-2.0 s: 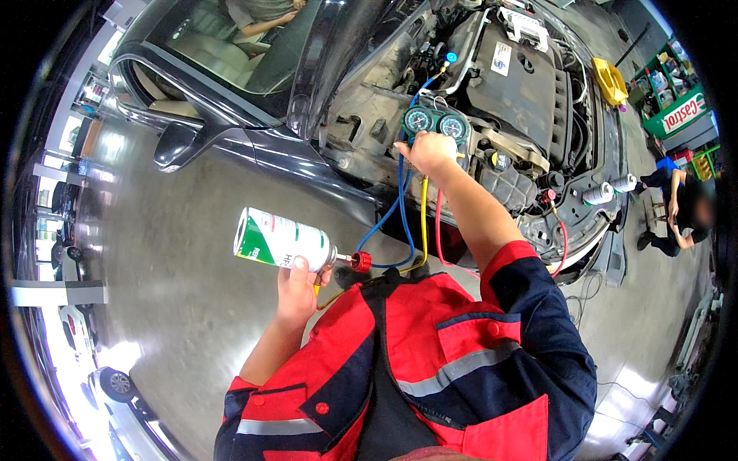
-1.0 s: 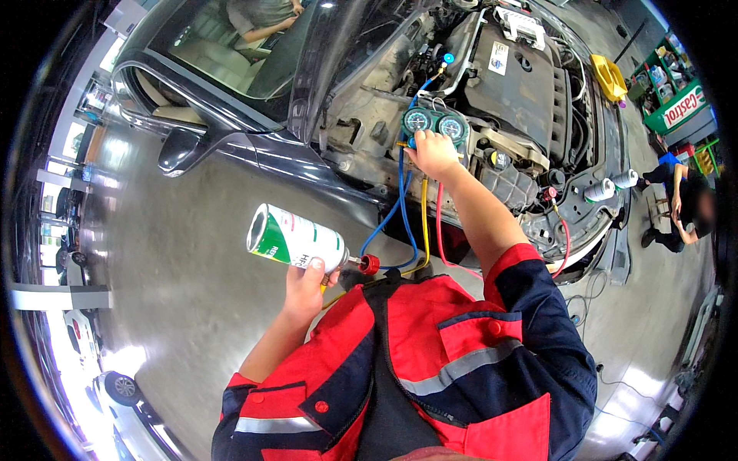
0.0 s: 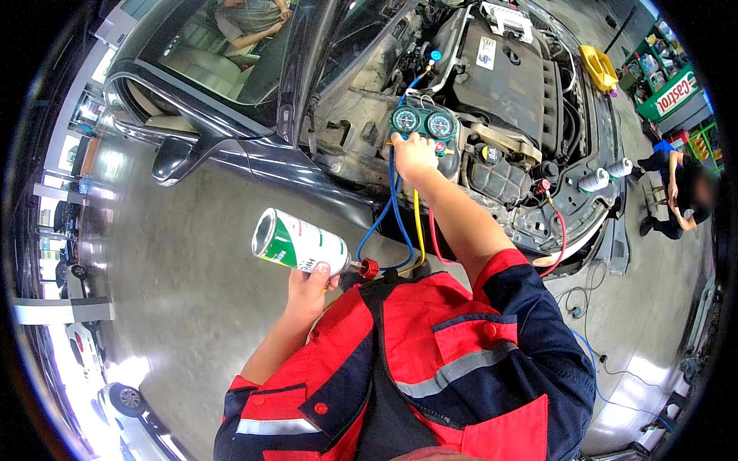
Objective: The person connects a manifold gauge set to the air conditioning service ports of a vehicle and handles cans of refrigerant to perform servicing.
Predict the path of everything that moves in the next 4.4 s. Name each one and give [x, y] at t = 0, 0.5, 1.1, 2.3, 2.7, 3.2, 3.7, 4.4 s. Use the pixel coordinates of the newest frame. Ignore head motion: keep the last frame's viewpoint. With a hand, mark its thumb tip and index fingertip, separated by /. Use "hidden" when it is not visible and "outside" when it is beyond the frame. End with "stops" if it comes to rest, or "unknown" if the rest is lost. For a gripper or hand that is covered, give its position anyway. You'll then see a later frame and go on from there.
white and green refrigerant can: [300, 243] [307, 241] [347, 250] [357, 242] [359, 238] stops
can tap valve with red knob: [364, 267] [370, 269] [383, 266] hidden hidden hidden hidden hidden
left hand: [324, 261]/[332, 255] [329, 261]/[338, 254] [376, 276]/[373, 260] [375, 270]/[361, 242] stops
right hand: [404, 149]/[400, 140] [401, 154]/[396, 146] [450, 234]/[454, 229] [452, 222]/[457, 229] stops

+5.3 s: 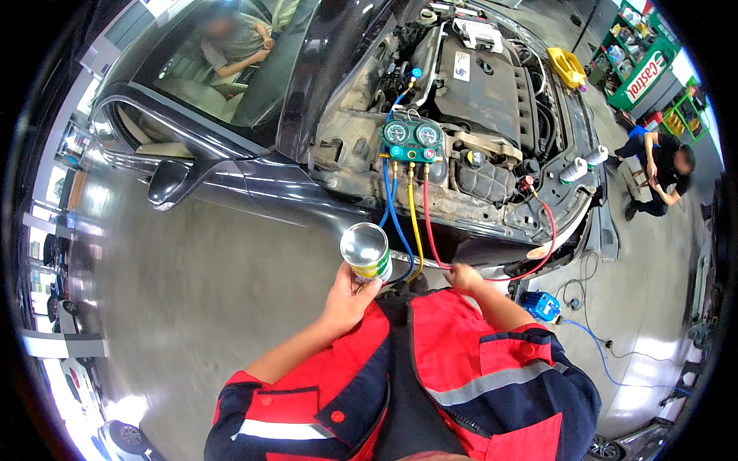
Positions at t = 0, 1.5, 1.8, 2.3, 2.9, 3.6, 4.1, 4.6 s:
white and green refrigerant can: [367, 252] [478, 255] [481, 240] [471, 225] stops
left hand: [378, 282]/[366, 253] [473, 277]/[457, 251] [470, 259]/[455, 235] [453, 240]/[445, 222] stops
right hand: [445, 276]/[453, 277] [469, 286]/[457, 265] [466, 272]/[458, 247] [451, 257]/[447, 233] stops

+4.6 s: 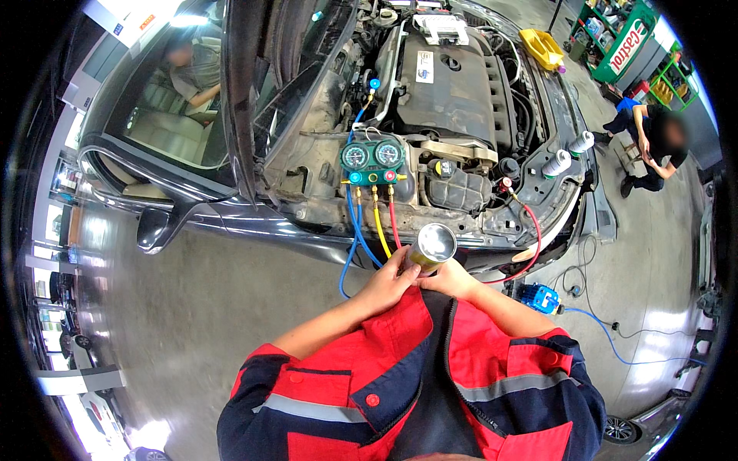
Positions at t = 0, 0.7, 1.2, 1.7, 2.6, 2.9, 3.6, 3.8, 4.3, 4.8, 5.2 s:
white and green refrigerant can: [431, 248] [433, 249] [434, 250] [433, 252] [434, 252] [434, 251] [433, 250] [433, 251] [433, 250] [433, 251] [437, 298]
left hand: [416, 267]/[413, 249] [417, 269]/[413, 249] [417, 271]/[412, 250] [417, 272]/[412, 251] [417, 272]/[413, 251] [417, 271]/[412, 250] [417, 271]/[413, 251] [417, 271]/[413, 251] [416, 271]/[412, 250] [417, 272]/[411, 251] [425, 290]/[422, 245]
right hand: [414, 286]/[410, 260] [415, 285]/[411, 261] [416, 287]/[411, 262] [415, 289]/[411, 265] [415, 287]/[411, 263] [416, 287]/[412, 263] [414, 287]/[410, 264] [414, 288]/[410, 264] [413, 287]/[409, 265] [414, 288]/[410, 266] [417, 282]/[424, 235]

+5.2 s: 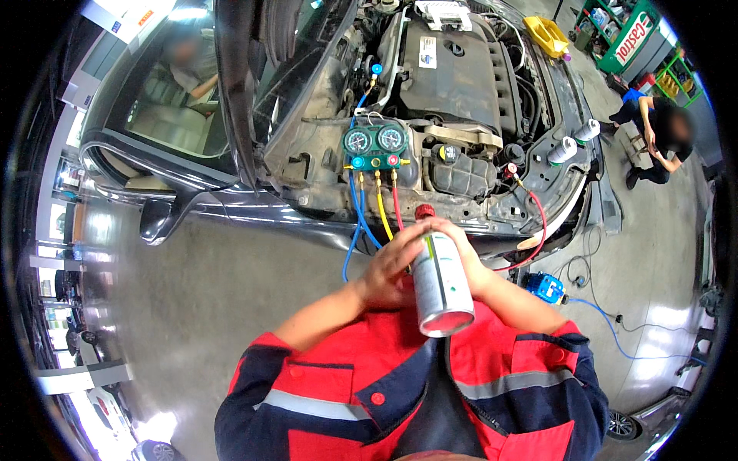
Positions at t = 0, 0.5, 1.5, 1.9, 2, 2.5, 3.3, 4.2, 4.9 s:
white and green refrigerant can: [441, 284] [350, 256] [295, 283] [292, 263] [291, 260] [310, 259] [305, 258] [312, 257] [407, 230]
can tap valve with red knob: [424, 214] [385, 225] [311, 245] hidden hidden hidden hidden hidden [348, 229]
left hand: [428, 276]/[424, 229] [386, 255]/[367, 217] [322, 278]/[293, 250] [323, 269]/[314, 254] [324, 269]/[315, 254] [340, 275]/[329, 254] [336, 275]/[324, 252] [342, 279]/[326, 253] [356, 239]/[355, 231]
right hand: [420, 268]/[426, 220] [394, 254]/[388, 209] [368, 173]/[361, 162] [365, 169]/[369, 160] [366, 170]/[367, 160] [364, 173]/[362, 159] [363, 173]/[359, 157] [361, 176]/[358, 156] [428, 237]/[430, 215]

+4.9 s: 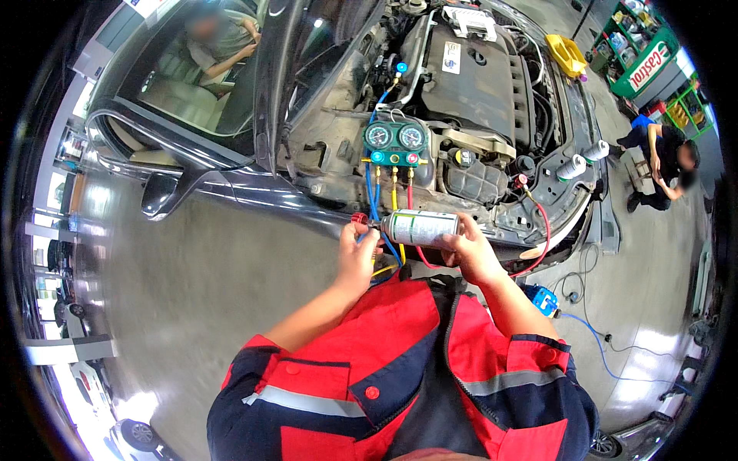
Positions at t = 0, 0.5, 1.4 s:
white and green refrigerant can: [423, 228] [440, 249] [443, 244]
left hand: [371, 232]/[370, 224] [395, 238]/[400, 239] [399, 218]/[403, 235]
right hand: [445, 237]/[446, 217] [465, 234]/[452, 246] [457, 269]/[464, 233]

